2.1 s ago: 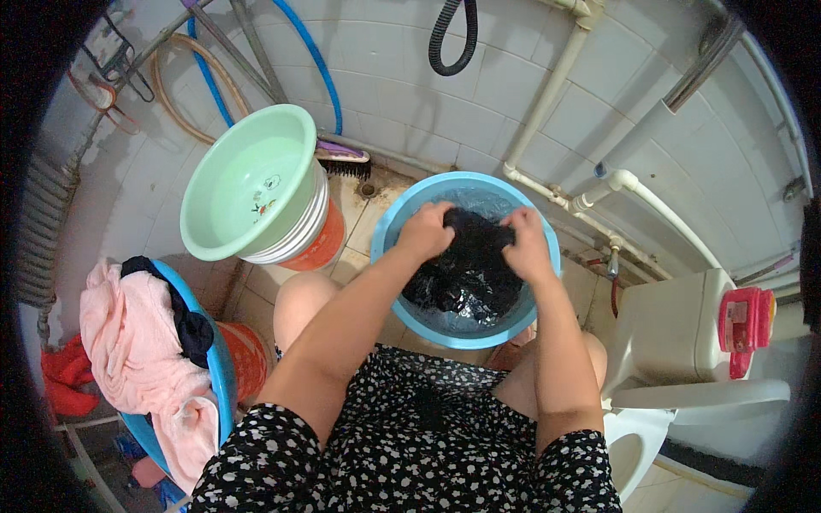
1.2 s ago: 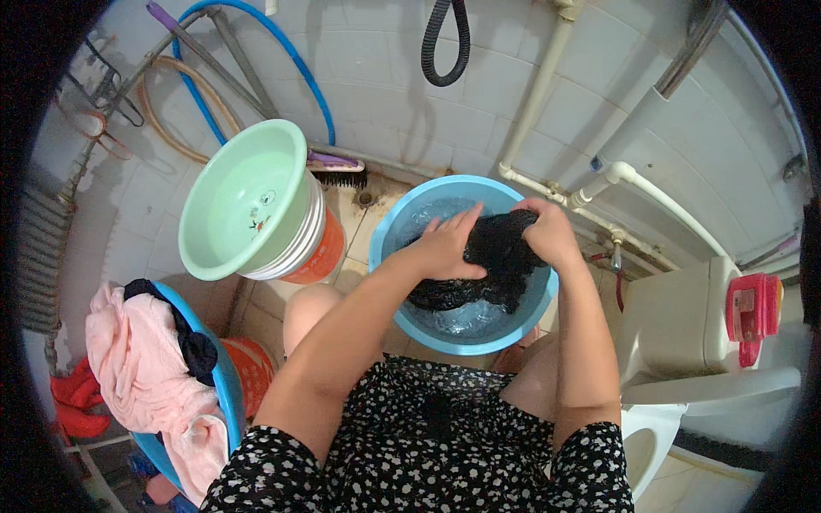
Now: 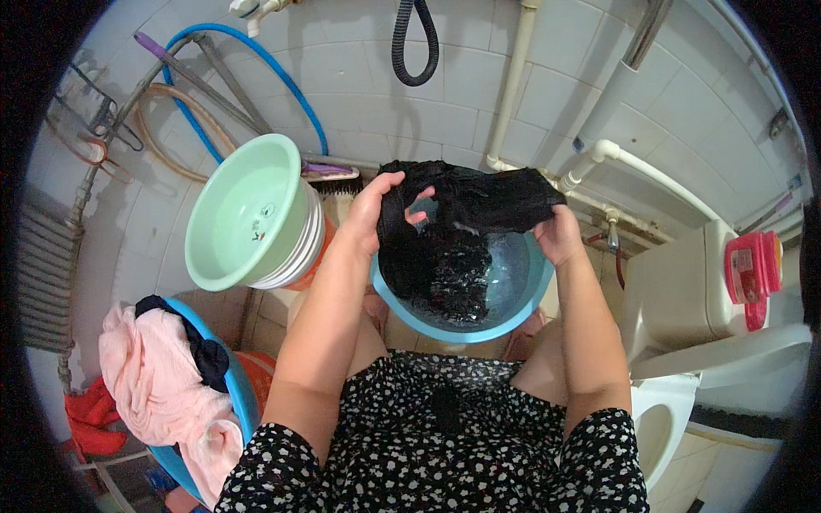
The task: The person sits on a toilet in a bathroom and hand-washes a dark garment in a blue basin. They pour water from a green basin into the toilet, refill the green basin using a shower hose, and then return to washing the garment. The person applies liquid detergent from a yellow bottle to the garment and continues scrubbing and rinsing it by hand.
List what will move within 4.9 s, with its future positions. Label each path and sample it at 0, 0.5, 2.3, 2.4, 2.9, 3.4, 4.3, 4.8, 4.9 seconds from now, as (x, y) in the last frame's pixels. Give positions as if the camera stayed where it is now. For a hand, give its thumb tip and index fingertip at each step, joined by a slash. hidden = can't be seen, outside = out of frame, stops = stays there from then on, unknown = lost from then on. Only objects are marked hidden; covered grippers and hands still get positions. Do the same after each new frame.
black garment with white trim: (446, 231) (481, 231) (452, 257) (450, 259) (474, 237) (498, 242) (473, 227) (455, 262) (461, 265)
left hand: (400, 174)/(421, 175) (441, 223)/(435, 203) (450, 201)/(444, 195) (456, 205)/(453, 198) (447, 218)/(453, 179) (476, 256)/(471, 235) (382, 159)/(399, 152) (443, 225)/(442, 210) (452, 249)/(453, 226)
right hand: (546, 199)/(533, 191) (578, 175)/(557, 161) (500, 216)/(490, 206) (486, 218)/(478, 204) (548, 177)/(542, 165) (598, 169)/(585, 158) (599, 179)/(588, 171) (483, 261)/(485, 216) (476, 269)/(479, 225)

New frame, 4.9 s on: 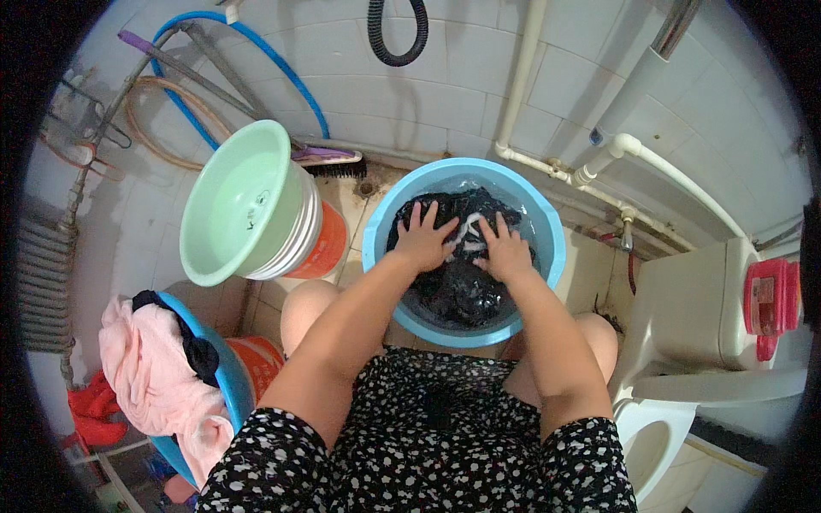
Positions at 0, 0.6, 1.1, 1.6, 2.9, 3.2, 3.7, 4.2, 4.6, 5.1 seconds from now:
black garment with white trim: (462, 260) (469, 254) (462, 252) (466, 236) (467, 225) (483, 240) (492, 241) (480, 248) (478, 241) (483, 247)
left hand: (453, 244)/(455, 219) (456, 278)/(459, 243) (421, 164)/(439, 179) (406, 149)/(421, 150) (394, 152)/(446, 152) (459, 184)/(500, 189) (449, 184)/(497, 175) (431, 191)/(470, 184) (436, 185)/(474, 175) (438, 184)/(478, 175)
right hand: (478, 265)/(483, 219) (493, 257)/(490, 243) (527, 229)/(527, 226) (557, 216)/(553, 203) (541, 172)/(532, 169) (522, 176)/(520, 174) (581, 184)/(595, 162) unknown

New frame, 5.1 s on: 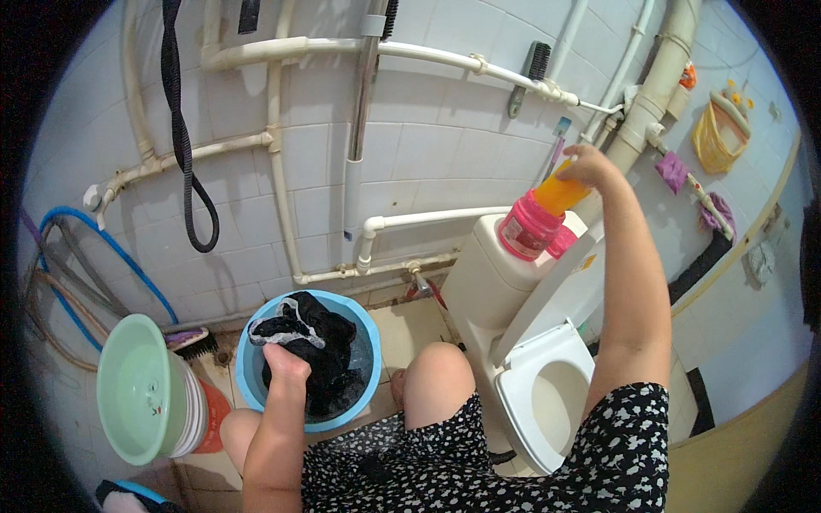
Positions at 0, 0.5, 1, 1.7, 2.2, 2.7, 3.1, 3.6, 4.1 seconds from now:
black garment with white trim: (318, 344) (307, 343) (293, 312) (295, 310) (308, 361) (303, 365) (294, 356) (297, 348) (299, 347)
yellow soap bar: (561, 190) (341, 266) (285, 351) (290, 339) (297, 300) (294, 329) (329, 337) (320, 382) (317, 369)
left hand: (269, 318)/(290, 299) (272, 314)/(294, 299) (267, 325)/(299, 311) (282, 325)/(303, 311) (293, 316)/(309, 300) (289, 322)/(305, 311) (263, 315)/(280, 297) (281, 318)/(292, 312) (301, 328)/(298, 329)
right hand: (559, 176)/(563, 154) (358, 243)/(355, 237) (287, 369)/(281, 314) (288, 357)/(295, 312) (289, 313)/(307, 286) (285, 340)/(297, 313) (323, 316)/(308, 324) (332, 398)/(293, 369) (328, 386)/(294, 354)

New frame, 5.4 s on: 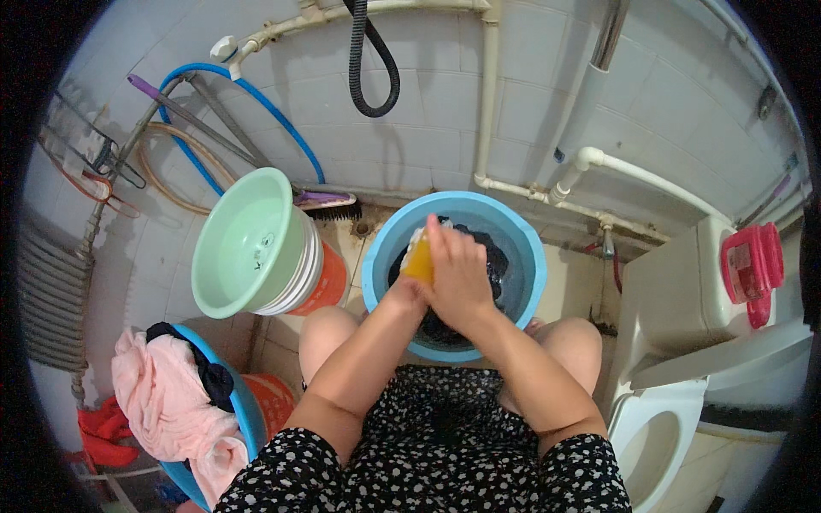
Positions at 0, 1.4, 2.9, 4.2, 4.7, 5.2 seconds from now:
black garment with white trim: (488, 263) (437, 267) (480, 252) (462, 277) (465, 280) (442, 278)
yellow soap bar: (419, 259) (502, 284) (409, 270) (784, 233) (784, 245) (783, 262)
left hand: (427, 234)/(460, 216) (386, 189)/(423, 191) (423, 235)/(443, 226) (425, 216)/(436, 220) (426, 213)/(439, 214) (412, 202)/(429, 209)
right hand: (419, 273)/(444, 214) (493, 273)/(472, 259) (422, 270)/(430, 224) unknown

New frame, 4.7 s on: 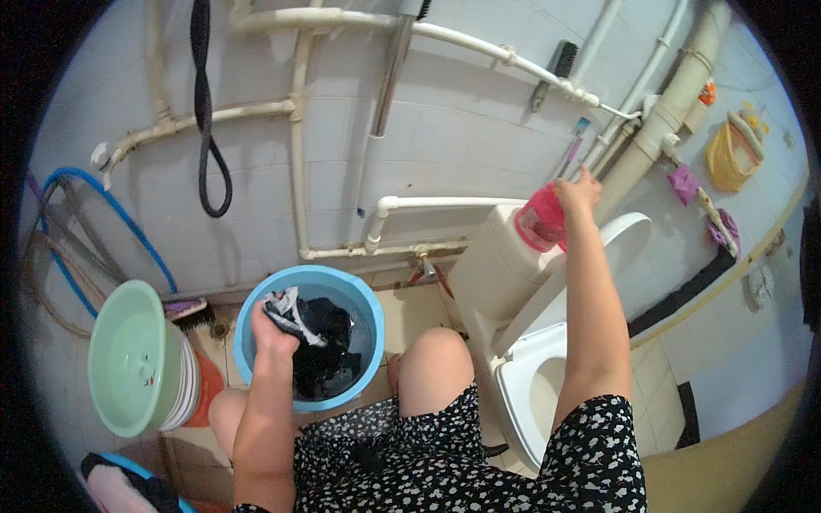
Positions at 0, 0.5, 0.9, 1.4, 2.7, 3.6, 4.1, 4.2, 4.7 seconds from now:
black garment with white trim: (317, 336) (299, 337) (293, 329) (316, 328) (305, 322) (333, 313) (314, 317) (320, 319) (315, 313)
left hand: (268, 292)/(279, 289) (257, 283)/(271, 285) (235, 274)/(256, 283) (288, 290)/(299, 285) (247, 286)/(256, 275) (329, 307)/(325, 291) (263, 303)/(257, 276) (283, 328)/(270, 287) (243, 282)/(250, 282)
right hand: (559, 180)/(585, 163) (312, 352)/(310, 295) (316, 302)/(315, 292) (292, 293)/(307, 293) (364, 256)/(341, 267) (351, 256)/(335, 265) (390, 248)/(397, 238) (399, 242)/(404, 231) (411, 239)/(399, 242)

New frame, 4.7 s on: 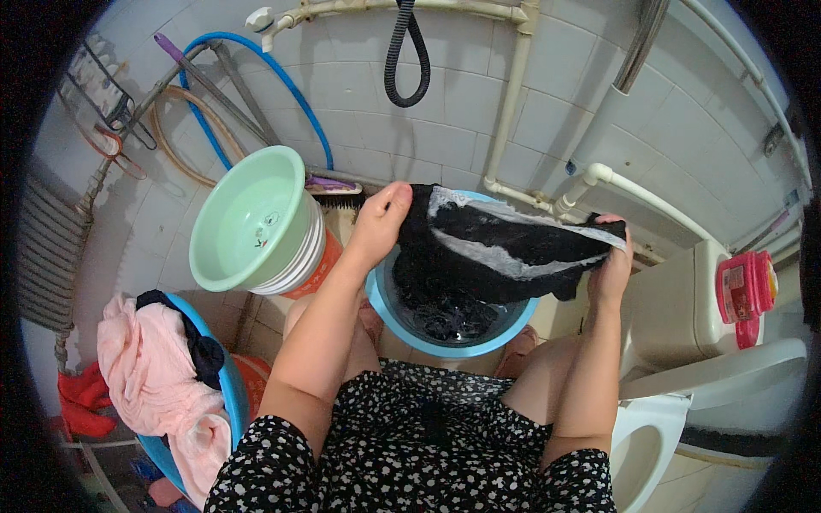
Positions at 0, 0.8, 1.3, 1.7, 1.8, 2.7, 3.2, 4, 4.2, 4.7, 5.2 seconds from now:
black garment with white trim: (477, 256) (442, 261) (460, 233) (455, 292) (434, 263) (476, 264) (478, 271) (459, 304) (472, 264) (473, 260) (449, 260)
left hand: (408, 188)/(417, 191) (374, 180)/(397, 169) (427, 183)/(463, 199) (462, 207)/(474, 210) (465, 211)/(480, 212) (467, 206)/(474, 202) (448, 258)/(460, 235) (456, 222)/(470, 219) (458, 210)/(483, 213) (456, 212)/(467, 207) (455, 231)/(468, 230)
right hand: (615, 227)/(601, 223) (512, 279)/(497, 276) (430, 270)/(447, 250) (451, 233)/(465, 222) (439, 240)/(453, 209) (536, 191)/(525, 185) (583, 194)/(565, 192) (450, 225)/(457, 203) (508, 202)/(484, 205) (514, 210)/(491, 206) (436, 254)/(441, 231)

